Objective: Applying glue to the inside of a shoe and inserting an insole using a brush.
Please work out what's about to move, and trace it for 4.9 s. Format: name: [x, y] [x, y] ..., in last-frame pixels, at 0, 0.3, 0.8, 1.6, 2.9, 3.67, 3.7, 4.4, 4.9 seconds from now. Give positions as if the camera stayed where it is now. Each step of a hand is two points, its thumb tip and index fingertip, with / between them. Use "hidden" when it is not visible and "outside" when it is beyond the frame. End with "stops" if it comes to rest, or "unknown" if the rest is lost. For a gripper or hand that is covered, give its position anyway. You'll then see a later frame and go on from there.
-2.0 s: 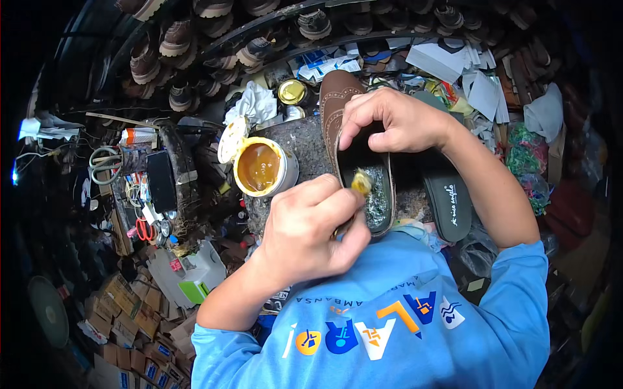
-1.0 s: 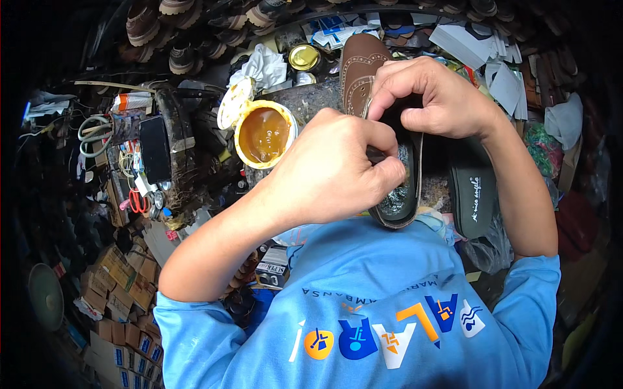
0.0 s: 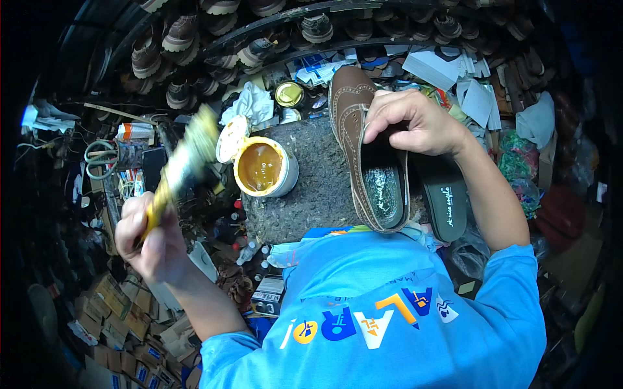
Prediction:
brown leather brogue shoe: [368, 151] [373, 142] [298, 107] hidden hidden hidden hidden hidden hidden
brown leather brogue shoe: hidden hidden hidden hidden [371, 168] [373, 169] [374, 169] [358, 164] [361, 164]
yellow-handled glue brush: [175, 175] [245, 167] [243, 171] stops
left hand: [158, 235]/[147, 214] [246, 199]/[235, 181] [356, 228]/[278, 231] unknown
right hand: [397, 141]/[370, 141] [402, 121]/[370, 117] [332, 64]/[236, 49] [500, 219]/[509, 203] [365, 228]/[361, 198] [409, 179]/[416, 156] [389, 184]/[392, 160] [376, 157]/[364, 145] [367, 146]/[360, 129]

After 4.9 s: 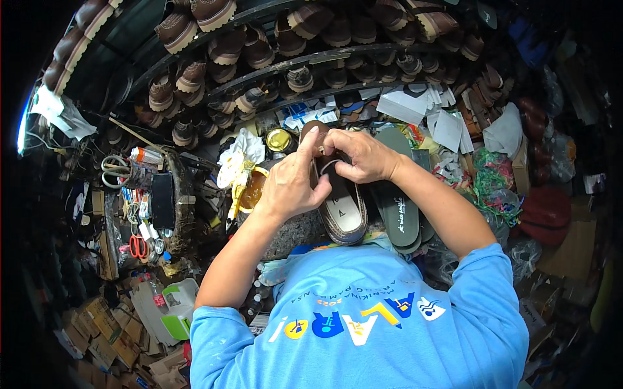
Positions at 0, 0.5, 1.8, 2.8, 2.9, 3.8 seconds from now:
yellow-handled glue brush: [237, 194] [237, 194] [237, 194] [231, 191] [234, 189] [99, 152]
left hand: [321, 177]/[313, 127] [293, 173]/[289, 138] [235, 197]/[216, 172] [226, 187]/[223, 187] [230, 184]/[230, 190] [65, 185]/[75, 174]
right hand: [338, 169]/[331, 154] [363, 150]/[351, 148] [330, 148]/[317, 145] [334, 145]/[323, 142] stops

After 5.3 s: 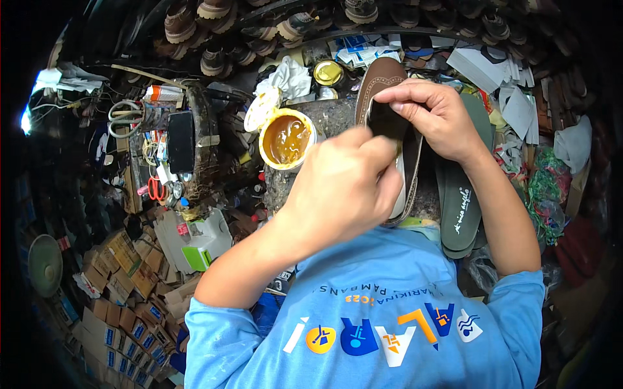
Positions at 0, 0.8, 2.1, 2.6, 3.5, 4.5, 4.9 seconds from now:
yellow-handled glue brush: hidden hidden [387, 197] [393, 163] [379, 182] [390, 160] [387, 149]
left hand: [388, 164]/[383, 162] [383, 194]/[378, 194] [360, 202]/[381, 197] [357, 189]/[376, 188] [371, 224]/[365, 219] [376, 203]/[372, 194] [376, 138]/[374, 133]
right hand: [399, 106]/[379, 99] [399, 111]/[380, 103] [398, 110]/[379, 104] [390, 109]/[369, 100] [398, 104]/[380, 97] [393, 99]/[374, 90] [379, 95]/[360, 89]

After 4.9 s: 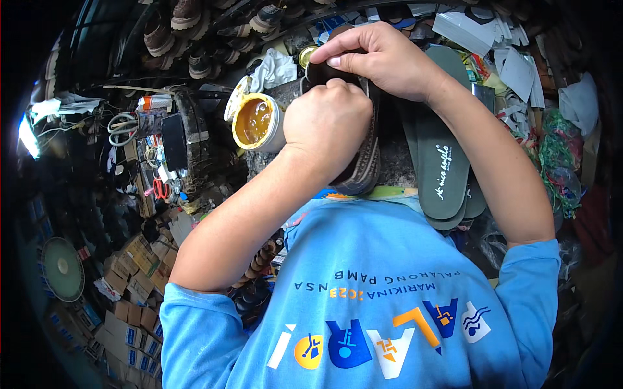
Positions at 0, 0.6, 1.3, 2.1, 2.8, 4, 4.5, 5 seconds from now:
brown leather brogue shoe: [350, 107] [345, 107] [343, 113] [350, 103] [346, 113] [367, 116] [367, 116] [364, 145]
yellow-handled glue brush: [348, 110] [339, 101] [333, 136] [337, 148] [341, 159] [231, 117] stops
dark green insole with white logo: [443, 138] [443, 138] [443, 138] [443, 138] [443, 138] [449, 126] [467, 105] [279, 63]
left hand: [340, 107]/[338, 102] [345, 137]/[336, 130] [337, 176]/[329, 170] [343, 107]/[342, 103] [323, 206]/[320, 200] [201, 156]/[203, 159] [323, 134]/[337, 97] [247, 94]/[259, 70]
right hand: [329, 62]/[310, 60] [332, 65]/[313, 62] [332, 70]/[313, 67] [333, 71]/[316, 69] [335, 73]/[317, 71] [435, 194]/[465, 157] [482, 207]/[552, 150] [384, 184]/[400, 166]

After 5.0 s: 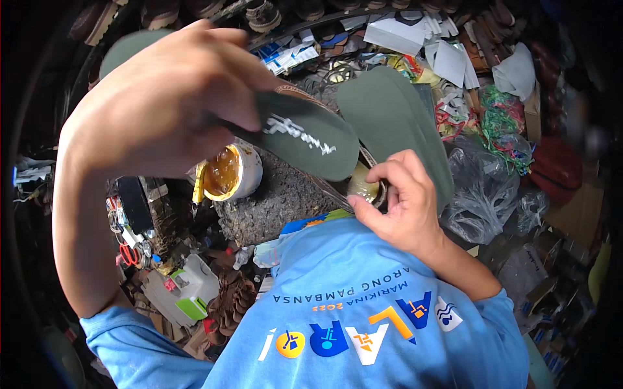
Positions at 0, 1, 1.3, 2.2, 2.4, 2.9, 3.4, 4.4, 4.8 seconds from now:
brown leather brogue shoe: [326, 170] hidden hidden [299, 125] [299, 126] [296, 128] [295, 126] [289, 112] [289, 110]
dark green insole with white logo: [248, 109] [274, 112] [273, 106] [298, 159] [290, 145] [306, 167] [298, 148] hidden hidden
left hand: [223, 147]/[233, 121] [333, 204]/[323, 203] [333, 191]/[325, 186] [284, 190]/[276, 173] [275, 171]/[279, 110] [272, 199]/[306, 170] [315, 177]/[299, 174] [301, 124]/[298, 119] [302, 114]/[299, 109]
right hand: [359, 203]/[371, 184] [374, 210]/[377, 187] [373, 208]/[370, 202] [318, 214]/[313, 203] [315, 213]/[311, 203] [310, 209]/[308, 200] [311, 206]/[309, 199] [307, 192]/[299, 184] [314, 183]/[303, 178]

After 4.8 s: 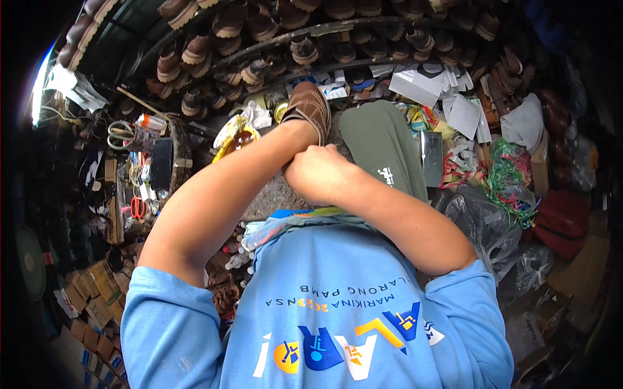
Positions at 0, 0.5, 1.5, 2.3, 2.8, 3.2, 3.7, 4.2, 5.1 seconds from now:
left hand: [317, 134]/[316, 131] [316, 145]/[314, 141] [311, 140]/[309, 136] [309, 123]/[306, 119] unknown
right hand: [308, 181]/[302, 178] [306, 190]/[304, 190] [299, 191]/[300, 192] [297, 190]/[293, 189] [296, 190]/[294, 188] [301, 195]/[302, 189] [324, 174]/[326, 170] [322, 173]/[326, 173] [311, 177]/[310, 175]

